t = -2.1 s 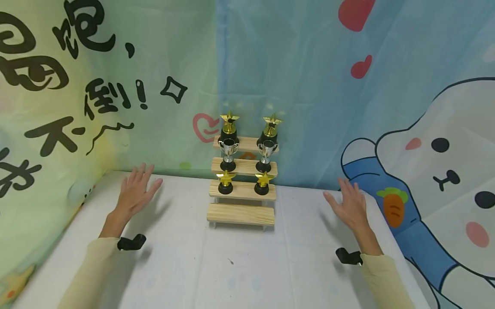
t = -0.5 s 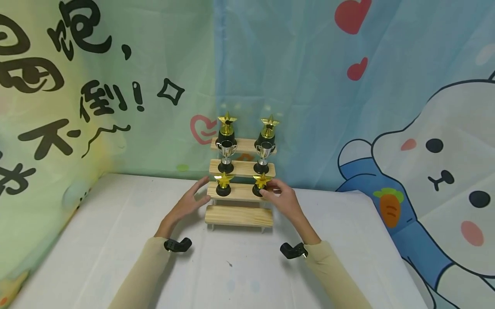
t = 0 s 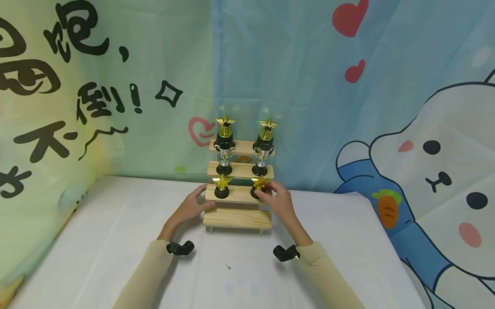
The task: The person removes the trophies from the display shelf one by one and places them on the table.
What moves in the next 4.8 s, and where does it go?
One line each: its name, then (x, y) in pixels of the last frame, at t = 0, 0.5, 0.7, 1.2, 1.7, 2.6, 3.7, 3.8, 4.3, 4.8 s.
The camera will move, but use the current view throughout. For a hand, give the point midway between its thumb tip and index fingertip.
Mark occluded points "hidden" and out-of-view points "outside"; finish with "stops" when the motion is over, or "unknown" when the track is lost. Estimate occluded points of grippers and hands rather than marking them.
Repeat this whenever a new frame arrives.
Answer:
small gold star trophy: (258, 187) (258, 187) (258, 188) (259, 191) (262, 198) (263, 230) (263, 262) (262, 262) (260, 266) (260, 266)
right hand: (268, 187) (266, 186) (266, 187) (267, 191) (270, 198) (270, 226) (269, 256) (269, 256) (267, 261) (267, 261)

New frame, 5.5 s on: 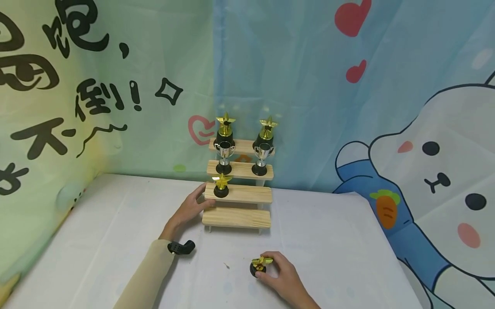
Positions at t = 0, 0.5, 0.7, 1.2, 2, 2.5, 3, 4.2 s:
right hand: (267, 259) (283, 245) (286, 231) (287, 199) (276, 167) (270, 164) stops

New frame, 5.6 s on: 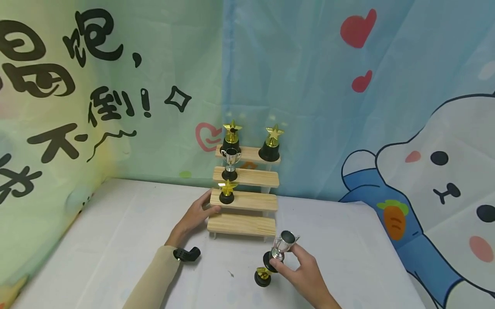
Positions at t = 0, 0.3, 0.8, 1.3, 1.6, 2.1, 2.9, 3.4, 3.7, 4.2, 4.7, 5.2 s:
silver cup trophy: (281, 250) (280, 268) (277, 281) (271, 290) (268, 293) stops
right hand: (281, 247) (281, 265) (277, 279) (273, 284) (272, 293) (269, 292) (288, 278) (315, 197) (309, 163) (289, 144) (279, 142) (278, 143)

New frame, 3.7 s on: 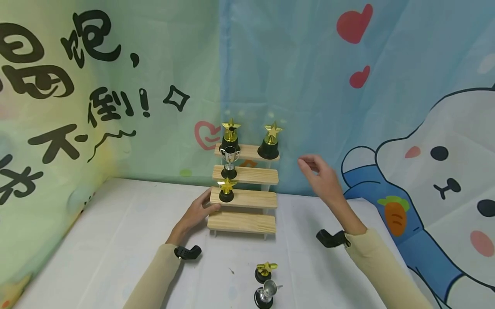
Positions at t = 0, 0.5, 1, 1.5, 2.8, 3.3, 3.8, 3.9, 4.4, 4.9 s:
large gold star trophy: (271, 142) (271, 142) (270, 142) (270, 143) (276, 165) (277, 201) (279, 244) (278, 254) (280, 300) outside
right hand: (307, 161) (287, 141) (278, 140) (277, 141) (282, 163) (285, 196) (286, 233) (285, 241) (285, 288) (290, 302)

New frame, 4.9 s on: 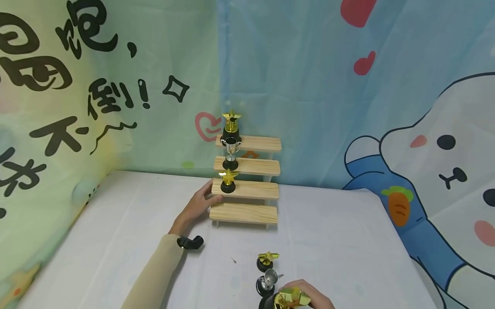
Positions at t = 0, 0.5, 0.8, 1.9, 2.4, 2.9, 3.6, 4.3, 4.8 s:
large gold star trophy: (284, 300) (273, 307) (271, 307) (268, 305) (268, 305) hidden hidden hidden hidden
right hand: (291, 291) (276, 307) (275, 307) (288, 301) (315, 238) (277, 187) (247, 176) (238, 178) (238, 179)

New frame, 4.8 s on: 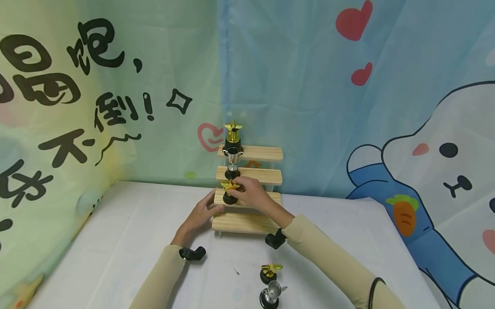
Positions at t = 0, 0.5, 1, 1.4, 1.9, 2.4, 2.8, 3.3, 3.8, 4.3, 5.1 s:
small gold star trophy: (230, 192) (231, 204) (231, 238) (230, 251) (232, 259) stops
right hand: (240, 188) (240, 200) (242, 233) (239, 245) (240, 252) (241, 257) (242, 240) (266, 176) (251, 164) (242, 169) (242, 173)

